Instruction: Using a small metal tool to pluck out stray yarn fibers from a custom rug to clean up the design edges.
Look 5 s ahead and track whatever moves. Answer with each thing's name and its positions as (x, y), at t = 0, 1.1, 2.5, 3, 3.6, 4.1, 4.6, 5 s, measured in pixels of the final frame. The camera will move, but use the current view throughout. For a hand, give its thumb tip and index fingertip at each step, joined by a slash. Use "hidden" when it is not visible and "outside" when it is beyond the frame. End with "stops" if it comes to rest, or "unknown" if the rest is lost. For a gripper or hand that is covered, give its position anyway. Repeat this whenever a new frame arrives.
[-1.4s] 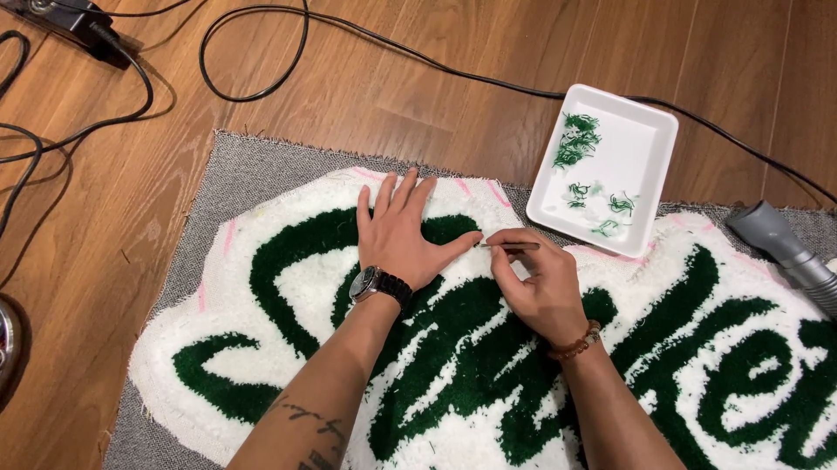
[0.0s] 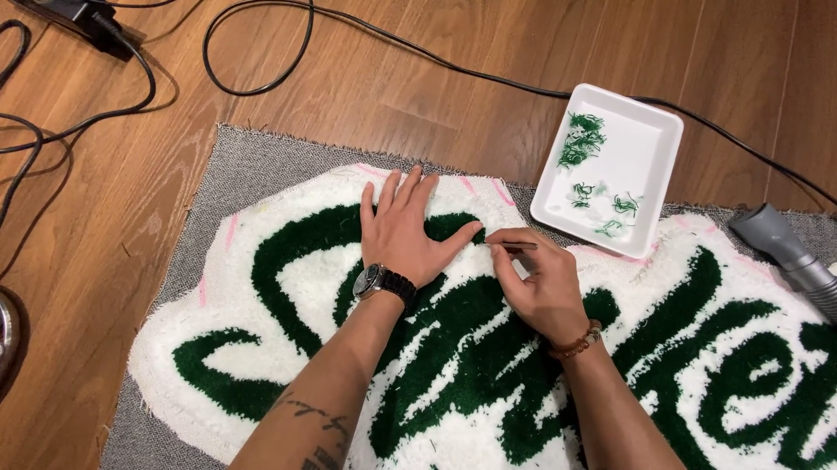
small metal tweezers: (513, 244) (511, 265) (561, 251) (576, 252) (573, 250) (557, 265) (522, 304) (540, 281)
left hand: (481, 226)/(434, 177) (468, 213)/(434, 181) (493, 318)/(481, 242) (515, 352)/(519, 280) (513, 342)/(505, 262) (509, 343)/(501, 262) (507, 353)/(477, 242) (512, 359)/(495, 251)
right hand: (497, 247)/(489, 243) (501, 264)/(492, 266) (559, 246)/(535, 239) (573, 242)/(548, 233) (569, 241)/(544, 233) (545, 280)/(528, 261) (507, 302)/(505, 284) (515, 283)/(519, 269)

